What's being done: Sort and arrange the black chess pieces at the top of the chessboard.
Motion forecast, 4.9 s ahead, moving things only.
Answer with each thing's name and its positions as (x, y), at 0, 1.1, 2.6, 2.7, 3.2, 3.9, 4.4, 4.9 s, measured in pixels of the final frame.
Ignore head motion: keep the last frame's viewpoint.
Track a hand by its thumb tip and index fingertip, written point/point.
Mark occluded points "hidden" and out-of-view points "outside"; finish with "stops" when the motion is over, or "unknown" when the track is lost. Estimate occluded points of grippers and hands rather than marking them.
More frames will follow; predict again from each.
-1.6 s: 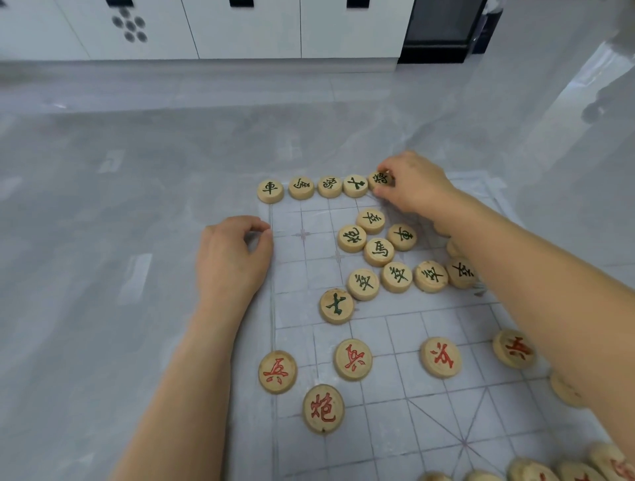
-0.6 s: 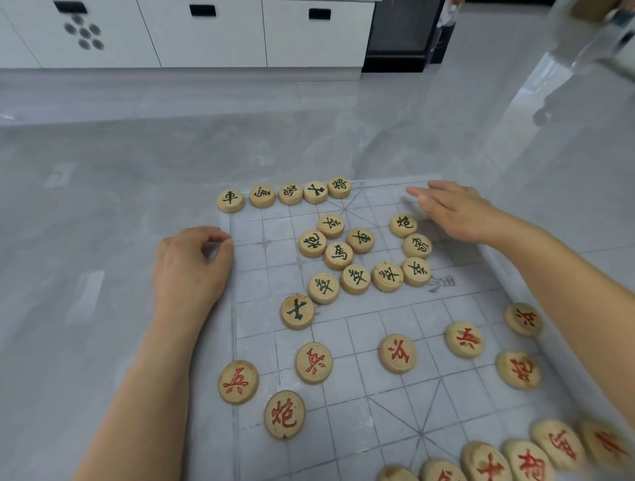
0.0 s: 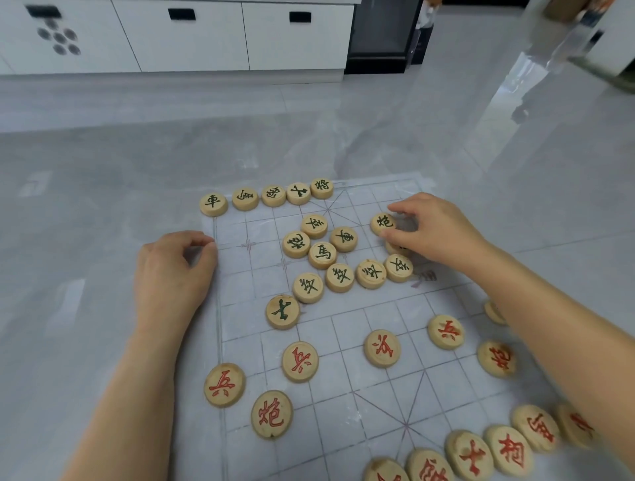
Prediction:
black cannon chess piece: (383, 223) (411, 213) stops
black elephant chess piece: (396, 247) (396, 247) (390, 180) (404, 176) (376, 179) (370, 184) stops
right hand: (380, 228)/(386, 202) (406, 218)/(410, 196) (384, 186)/(390, 167) (396, 183)/(404, 164) (369, 187)/(376, 170) (357, 211)/(358, 187) (363, 292)/(359, 255) (352, 293)/(347, 251)

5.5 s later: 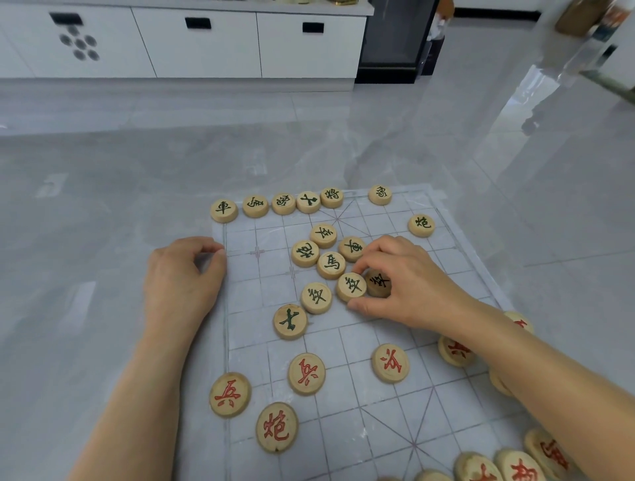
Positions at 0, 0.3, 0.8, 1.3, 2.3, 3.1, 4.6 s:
black soldier chess piece: (351, 287) (421, 216) (453, 242) (459, 243) hidden (459, 243) (459, 243)
black soldier chess piece: (406, 281) (406, 281) (406, 281) (406, 281) (413, 249) hidden (409, 251)
black soldier chess piece: (379, 283) (379, 283) (379, 283) (379, 283) (379, 283) (380, 284) (271, 259)
left hand: (218, 251)/(222, 247) (217, 251)/(222, 246) (219, 251)/(223, 247) (218, 250)/(219, 246) (218, 250)/(220, 248) (218, 250)/(220, 247) (181, 255)/(202, 233)
right hand: (346, 301)/(350, 274) (410, 227)/(423, 212) (445, 248)/(459, 236) (452, 251)/(461, 237) (400, 260)/(407, 233) (371, 299)/(365, 257) (265, 267)/(268, 239)

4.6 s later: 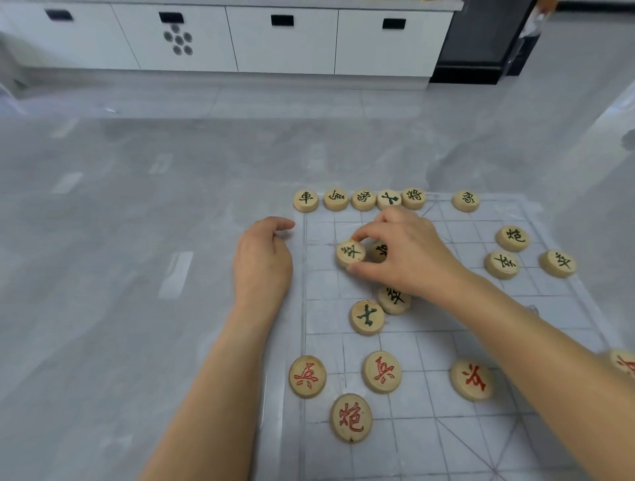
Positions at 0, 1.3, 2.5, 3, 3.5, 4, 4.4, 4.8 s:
black soldier chess piece: (350, 253) (358, 228) (304, 267) stops
black soldier chess piece: (395, 298) (395, 298) (395, 298) (395, 298) (395, 298) (395, 298) (395, 298) (366, 260)
left hand: (266, 238)/(286, 220) (263, 236)/(282, 215) (268, 235)/(276, 219) (277, 228)/(281, 225) (268, 227)/(280, 223) stops
right hand: (345, 260)/(348, 233) (350, 234)/(358, 218) (295, 275)/(302, 248) (333, 257)/(340, 222) (442, 264)/(439, 251) (450, 277)/(445, 263) (410, 298)/(409, 270) (360, 265)/(361, 240)

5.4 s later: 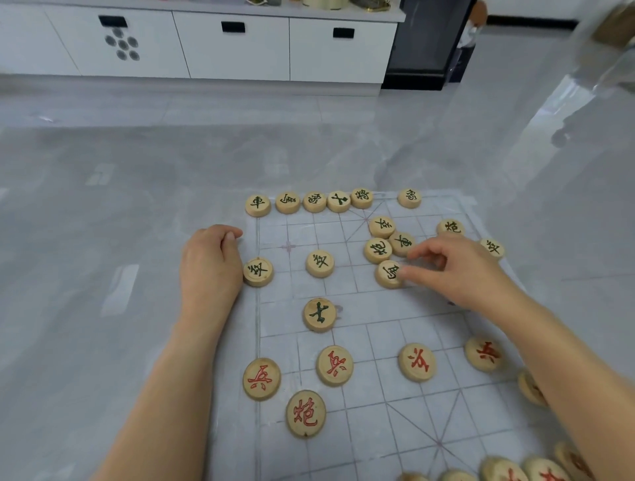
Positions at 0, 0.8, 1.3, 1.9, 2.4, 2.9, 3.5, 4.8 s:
black horse chess piece: (390, 273) (390, 275) (395, 274) (439, 206) (449, 193) (434, 195) stops
black chariot chess piece: (402, 243) (402, 243) (402, 243) (402, 243) (402, 243) (402, 243) (431, 205) (465, 194)
left hand: (221, 236)/(236, 230) (203, 230)/(219, 224) (217, 276)/(221, 261) (216, 265)/(210, 251) stops
right hand: (396, 270)/(405, 257) (382, 284)/(391, 266) (384, 280)/(390, 263) (430, 213)/(436, 199) (438, 196)/(446, 191) (430, 202)/(446, 184) (419, 209)/(426, 203) (401, 251)/(398, 242)

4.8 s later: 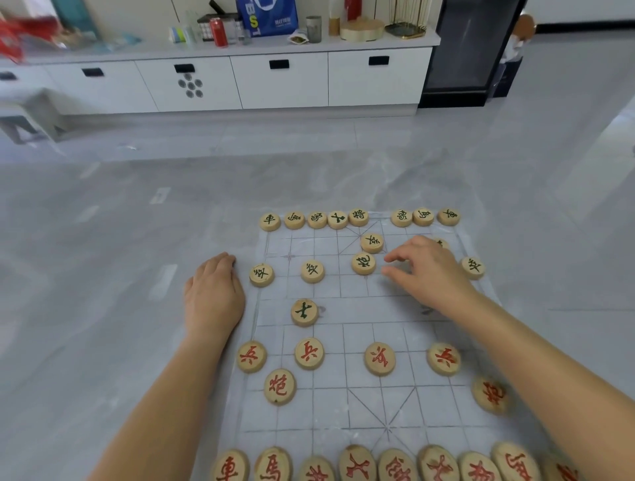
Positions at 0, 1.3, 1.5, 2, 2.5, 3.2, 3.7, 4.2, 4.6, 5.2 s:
black soldier chess piece: (372, 242) (372, 242) (372, 242) (372, 242) (372, 241) (365, 230) (388, 247) (364, 268) stops
black cannon chess piece: (363, 263) (363, 263) (363, 263) (363, 263) (363, 263) (363, 263) (363, 263) (363, 263) (322, 241) (288, 254)
right hand: (382, 264)/(383, 257) (305, 279)/(318, 256) (306, 276)/(314, 254) (311, 274)/(323, 244) (369, 245)/(382, 232) (357, 233)/(367, 217) (378, 252)/(388, 240) (352, 273)/(367, 255) (319, 243)/(330, 239) (336, 238)/(350, 217)

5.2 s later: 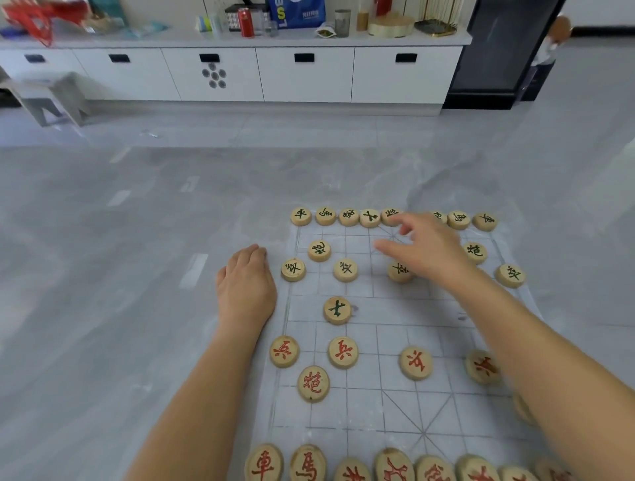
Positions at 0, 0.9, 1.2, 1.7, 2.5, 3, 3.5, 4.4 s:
black advisor chess piece: (336, 309) (336, 309) (333, 307) (362, 304) (388, 302) (391, 287) (416, 218) (419, 222)
left hand: (261, 260)/(261, 248) (264, 274)/(257, 255) (264, 273)/(258, 257) (264, 273)/(258, 257) (264, 273)/(258, 258) (264, 273)/(258, 256) (265, 273)/(259, 256) (264, 270)/(265, 265)
right hand: (374, 237)/(387, 216) (347, 317)/(355, 298) (320, 310)/(335, 292) (346, 308)/(364, 294) (373, 304)/(387, 288) (379, 286)/(390, 274) (407, 221)/(416, 209) (467, 302)/(475, 275)

